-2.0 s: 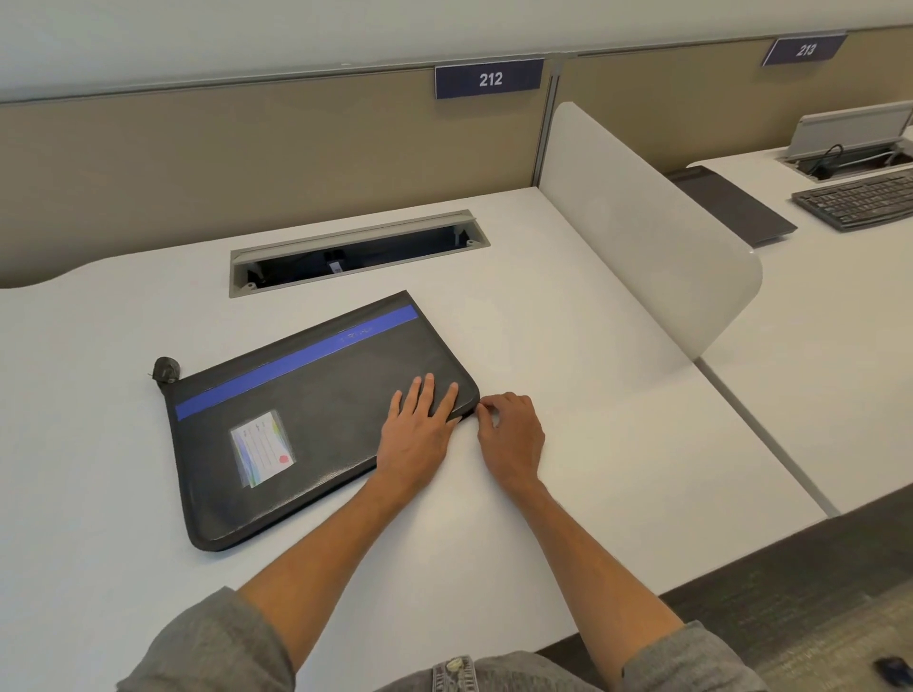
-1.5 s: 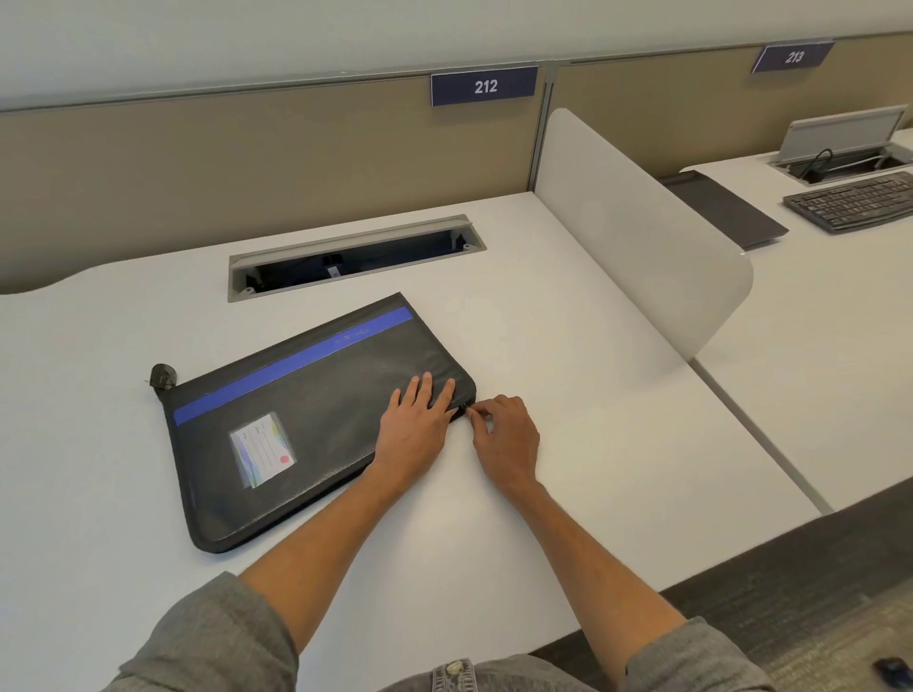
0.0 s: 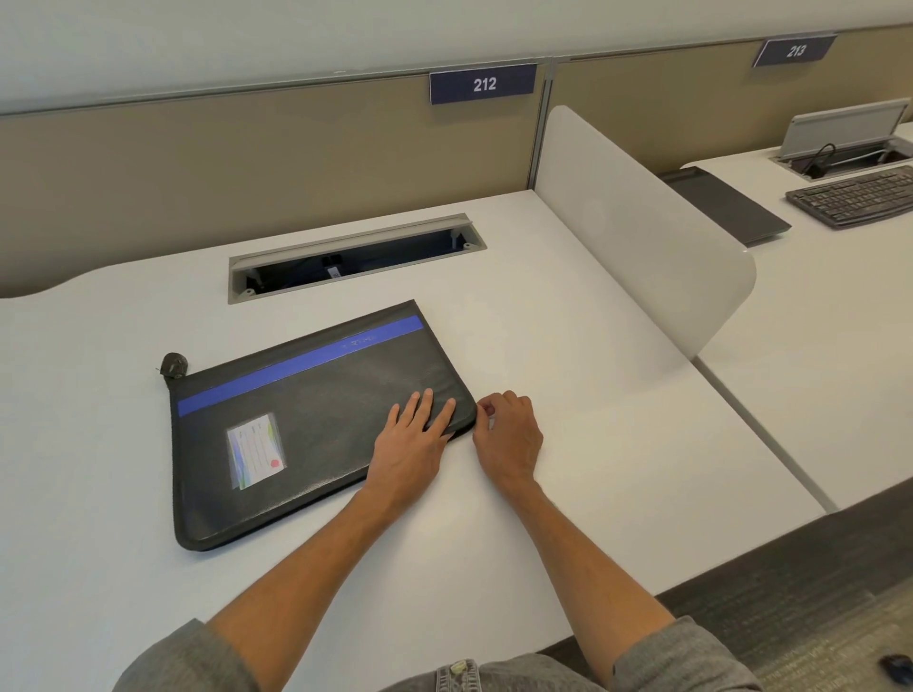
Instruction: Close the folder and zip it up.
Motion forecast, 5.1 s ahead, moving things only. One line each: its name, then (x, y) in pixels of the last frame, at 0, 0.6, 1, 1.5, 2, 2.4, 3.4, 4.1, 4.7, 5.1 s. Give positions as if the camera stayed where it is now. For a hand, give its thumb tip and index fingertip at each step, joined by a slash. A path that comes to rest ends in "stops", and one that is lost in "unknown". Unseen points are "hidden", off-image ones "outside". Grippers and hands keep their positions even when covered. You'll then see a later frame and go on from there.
left hand: (439, 450)/(441, 418) (471, 421)/(451, 381) (443, 435)/(451, 370) (437, 424)/(449, 370) (432, 432)/(450, 376) (434, 431)/(451, 376) (432, 439)/(450, 383) (436, 432)/(449, 374) (425, 446)/(449, 390) (419, 455)/(448, 398)
right hand: (485, 408)/(482, 410) (486, 411)/(478, 406) (479, 408)/(470, 409) (469, 427)/(471, 431) (484, 418)/(483, 422) (487, 418)/(480, 413) (486, 424)/(480, 423) (471, 432)/(470, 430) (480, 422)/(477, 425) (476, 422)/(474, 423)

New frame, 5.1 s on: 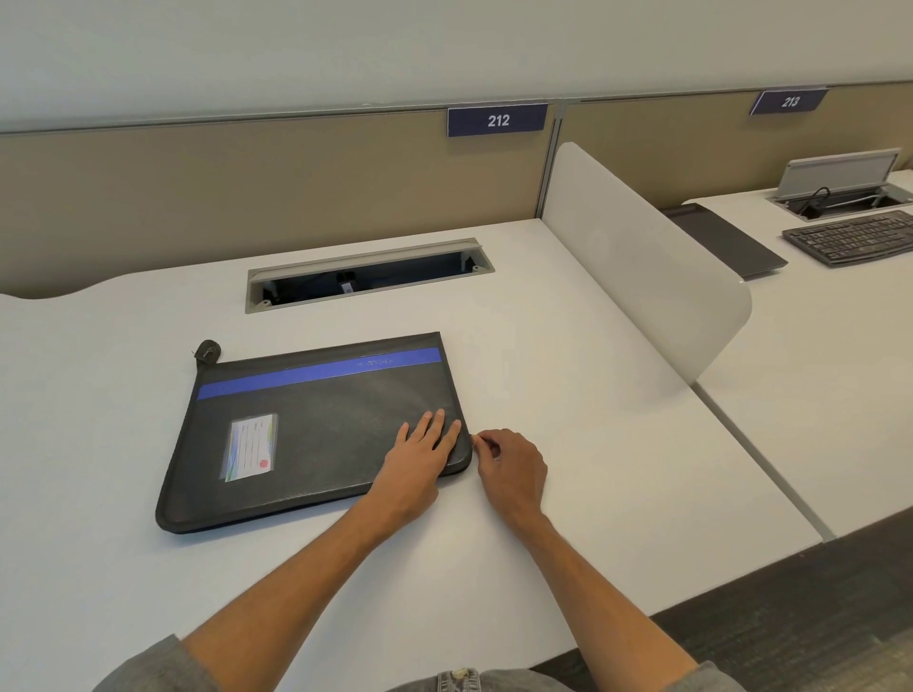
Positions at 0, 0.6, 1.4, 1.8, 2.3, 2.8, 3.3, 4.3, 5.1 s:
black zip folder with blue stripe: (321, 428) (319, 426) (318, 424) (319, 425) (324, 427) (322, 426) (314, 435) (433, 377) (546, 366)
left hand: (423, 466)/(454, 411) (411, 474)/(453, 418) (457, 484)/(435, 450) (457, 463)/(432, 406) (454, 472)/(431, 420) (372, 393)/(356, 374) (353, 372)/(326, 358) (372, 335)/(361, 353) (503, 367)/(464, 361)
right hand: (480, 435)/(478, 437) (474, 427)/(471, 431) (462, 423)/(459, 428) (464, 411)/(463, 417) (471, 364)/(468, 369) (389, 467)/(405, 424) (405, 514)/(405, 452) (508, 384)/(509, 378) (587, 346)/(602, 329)

